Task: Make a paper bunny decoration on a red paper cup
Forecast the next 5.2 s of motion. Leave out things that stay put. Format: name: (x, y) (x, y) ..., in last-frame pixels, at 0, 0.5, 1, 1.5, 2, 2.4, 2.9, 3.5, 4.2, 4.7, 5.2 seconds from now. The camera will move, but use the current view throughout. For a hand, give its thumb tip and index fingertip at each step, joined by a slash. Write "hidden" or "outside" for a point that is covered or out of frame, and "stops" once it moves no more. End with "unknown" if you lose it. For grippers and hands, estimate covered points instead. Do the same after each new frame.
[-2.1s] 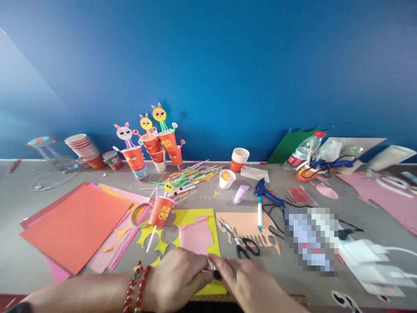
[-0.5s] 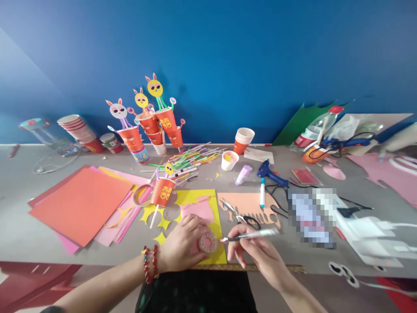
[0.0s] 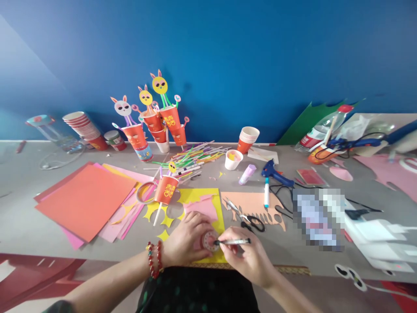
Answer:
black pen: (233, 242) (227, 235) (225, 233) (227, 244) (227, 236) (223, 232) (219, 229) (207, 231) (222, 242) (216, 249) (230, 216)
right hand: (223, 241)/(222, 247) (220, 238)/(217, 242) (217, 237)/(215, 240) (220, 240)/(215, 243) (220, 236)/(218, 242) (217, 236)/(215, 241) (218, 235)/(216, 240) (213, 236)/(214, 243) (216, 238)/(214, 245) (216, 245)/(217, 250) (221, 221)/(220, 228)

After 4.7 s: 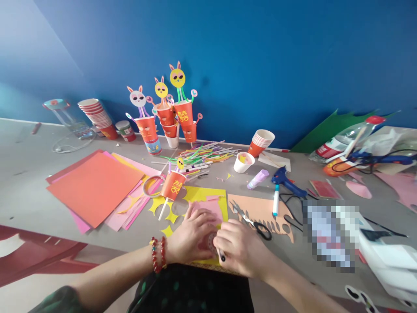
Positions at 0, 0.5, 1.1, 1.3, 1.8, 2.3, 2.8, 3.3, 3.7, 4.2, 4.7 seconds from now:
black pen: (221, 252) (239, 221) (244, 240) (235, 237) (236, 237) (236, 236) (236, 237) (240, 236) (235, 233) (228, 239) (230, 229)
clear tape roll: (212, 243) (215, 242) (216, 243) (215, 243) (213, 226) stops
left hand: (216, 254)/(222, 231) (218, 260)/(222, 230) (216, 256)/(222, 232) (217, 257)/(222, 232) (210, 235)/(216, 218) (210, 236)/(220, 219) (211, 237)/(220, 220) (215, 240)/(221, 219) (214, 239)/(218, 221) stops
right hand: (221, 248)/(222, 253) (230, 225)/(228, 231) (236, 233)/(225, 227) (232, 233)/(220, 225) (231, 232)/(223, 224) (231, 231)/(222, 223) (231, 231)/(221, 223) (233, 231)/(222, 221) (225, 229)/(223, 233) (222, 232)/(217, 236) (222, 226)/(222, 235)

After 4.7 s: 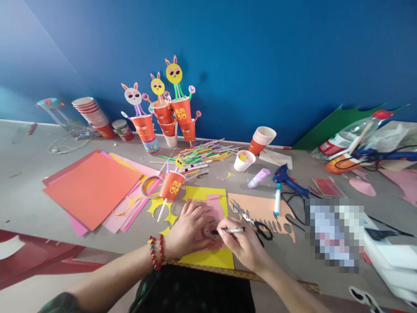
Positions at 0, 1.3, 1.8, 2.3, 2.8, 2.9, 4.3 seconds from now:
black pen: (230, 230) (228, 235) (222, 234) (226, 218) (222, 215) (221, 215) (214, 223)
right hand: (222, 228)/(222, 237) (222, 230)/(220, 235) (219, 229)/(219, 235) (219, 218)/(223, 229) (217, 216)/(221, 226) (216, 216)/(221, 226) (212, 223)/(213, 227)

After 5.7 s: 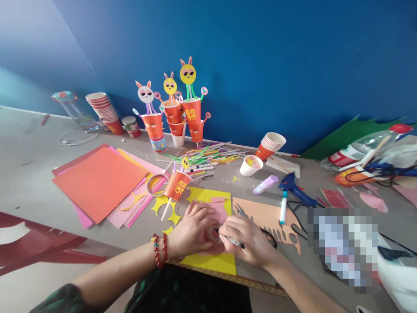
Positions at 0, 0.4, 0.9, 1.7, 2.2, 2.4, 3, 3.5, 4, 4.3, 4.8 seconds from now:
black pen: (233, 241) (254, 235) (257, 256) (265, 244) (263, 242) (260, 240) (282, 222) (263, 204) stops
clear tape roll: (215, 234) (215, 234) (211, 213) (229, 175) (225, 178) stops
small cut pink paper sheet: (217, 217) (217, 217) (217, 217) (217, 217) (217, 217) (217, 217) (217, 217) (226, 227) (222, 216) (225, 210) (218, 220)
left hand: (220, 246)/(222, 224) (218, 245)/(223, 224) (210, 217)/(213, 203) (226, 185)/(236, 177) (202, 235)/(203, 224) (204, 248)/(205, 215) (199, 236)/(211, 212) (198, 224)/(213, 214) (200, 204)/(216, 204) (205, 200)/(219, 199) (195, 210)/(207, 205)
right hand: (224, 235)/(224, 242) (243, 229)/(234, 228) (248, 245)/(236, 232) (258, 233)/(250, 224) (257, 233)/(249, 222) (254, 232)/(247, 222) (285, 225)/(273, 208) (283, 210)/(272, 195) (270, 225)/(263, 218) (276, 220)/(271, 213) (284, 212)/(284, 204)

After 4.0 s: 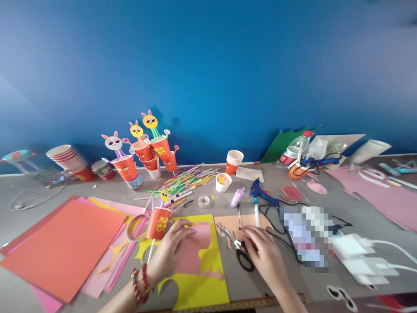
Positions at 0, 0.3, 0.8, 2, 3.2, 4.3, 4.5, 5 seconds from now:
small cut pink paper sheet: (194, 250) (198, 240) (197, 252) (201, 248) (195, 251) (198, 245) stops
white marker with blue end: (257, 215) (257, 215) (256, 213) (267, 232) (259, 229) (219, 251) (209, 235) (206, 236)
blue marker cap: (255, 201) (255, 201) (256, 201) (252, 214) hidden (185, 270) stops
left hand: (184, 237)/(198, 232) (188, 231)/(200, 226) (180, 244)/(190, 235) (189, 242)/(205, 234) (172, 245)/(168, 265) (185, 270)/(194, 254) (188, 270)/(195, 253) (190, 270)/(196, 252)
right hand: (247, 236)/(241, 231) (251, 229)/(247, 224) (257, 219)/(255, 211) (275, 235)/(265, 229) (242, 220)/(238, 229) (204, 245)/(196, 239) (199, 238)/(200, 242) (196, 238)/(199, 244)

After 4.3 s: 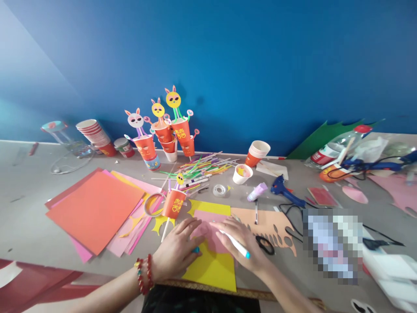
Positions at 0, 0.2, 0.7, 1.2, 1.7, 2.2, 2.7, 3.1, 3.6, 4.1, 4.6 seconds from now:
white marker with blue end: (235, 242) (225, 224) (220, 224) stops
right hand: (219, 233)/(211, 226) (214, 225)/(215, 229) (210, 225)/(213, 230) stops

